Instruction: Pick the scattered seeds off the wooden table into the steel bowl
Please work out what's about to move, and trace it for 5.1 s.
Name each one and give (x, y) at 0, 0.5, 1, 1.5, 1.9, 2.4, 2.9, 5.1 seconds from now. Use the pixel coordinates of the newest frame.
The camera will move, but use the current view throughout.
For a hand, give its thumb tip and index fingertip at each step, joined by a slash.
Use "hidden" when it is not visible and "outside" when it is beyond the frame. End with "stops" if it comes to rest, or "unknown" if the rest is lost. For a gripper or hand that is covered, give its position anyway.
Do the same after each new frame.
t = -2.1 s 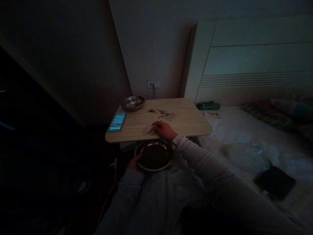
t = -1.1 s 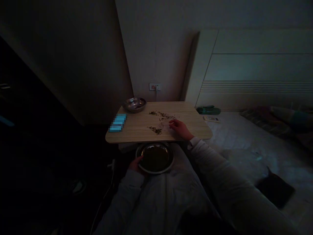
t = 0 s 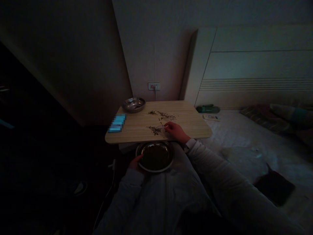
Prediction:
steel bowl of green seeds: (155, 157) (155, 157) (156, 157) (153, 157) (153, 157) (153, 156) (153, 157) (146, 157)
small clear plastic scraper: (160, 129) (168, 131) (165, 135) (164, 133) (165, 133) (163, 133) (164, 132) (155, 129)
left hand: (145, 155)/(149, 154) (146, 155)/(150, 154) (146, 155)/(150, 154) (145, 156)/(148, 155) (144, 155)/(148, 155) (143, 155)/(147, 154) (143, 156)/(146, 154) (132, 154)/(131, 151)
right hand: (165, 128)/(163, 127) (174, 130)/(172, 129) (170, 134)/(168, 133) (168, 133)/(167, 132) (170, 132)/(169, 131) (168, 133)/(167, 131) (169, 132)/(168, 131) (160, 128)/(158, 127)

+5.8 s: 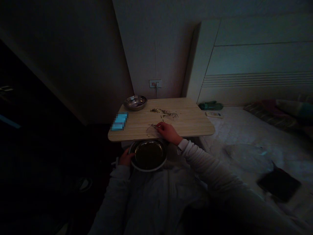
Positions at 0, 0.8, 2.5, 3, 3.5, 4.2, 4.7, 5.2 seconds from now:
steel bowl of green seeds: (148, 155) (144, 155) hidden (156, 154) (155, 154) (150, 154) stops
small clear plastic scraper: (152, 131) (145, 133) (167, 128) (166, 131) (163, 131) (160, 130) stops
right hand: (157, 129)/(156, 127) (151, 131)/(149, 129) (172, 127)/(170, 126) (172, 130)/(170, 129) (168, 131)/(167, 130) (165, 130)/(163, 128) stops

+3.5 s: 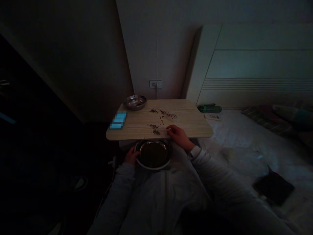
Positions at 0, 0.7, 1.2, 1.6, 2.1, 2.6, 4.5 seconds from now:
small clear plastic scraper: (162, 132) (158, 130) (158, 130) (158, 130) (158, 130) (158, 131) (152, 133)
right hand: (167, 131)/(165, 130) (164, 130)/(162, 129) (163, 130)/(162, 128) (163, 129)/(162, 127) (163, 129)/(162, 128) (163, 129)/(161, 127) (158, 131)/(157, 129)

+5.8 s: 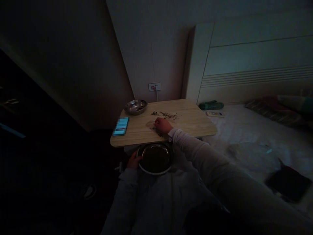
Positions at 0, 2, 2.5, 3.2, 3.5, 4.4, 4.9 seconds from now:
steel bowl of green seeds: (155, 159) (160, 159) stops
small clear plastic scraper: (151, 125) (169, 127) (170, 130) (166, 127) (166, 129) (169, 130) (167, 130)
left hand: (142, 156)/(140, 151) (147, 157)/(145, 151) stops
right hand: (154, 124)/(154, 124) (174, 126)/(173, 126) (175, 128)/(174, 128) (171, 125)/(169, 126) (171, 127)/(169, 127) (175, 129)/(173, 129) (172, 127)/(170, 128)

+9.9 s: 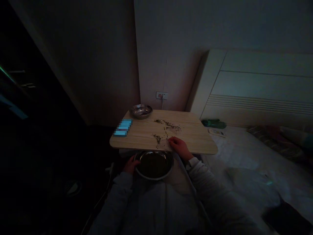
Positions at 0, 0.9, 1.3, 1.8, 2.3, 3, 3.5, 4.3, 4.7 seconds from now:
steel bowl of green seeds: (154, 165) (155, 165) (156, 167) (158, 167) (161, 167) (160, 167) (158, 166) stops
left hand: (139, 161)/(139, 155) (141, 161)/(140, 155) (142, 162)/(142, 156) (144, 162)/(144, 156) (147, 163)/(147, 156) (145, 163)/(145, 156) (144, 164)/(144, 157) stops

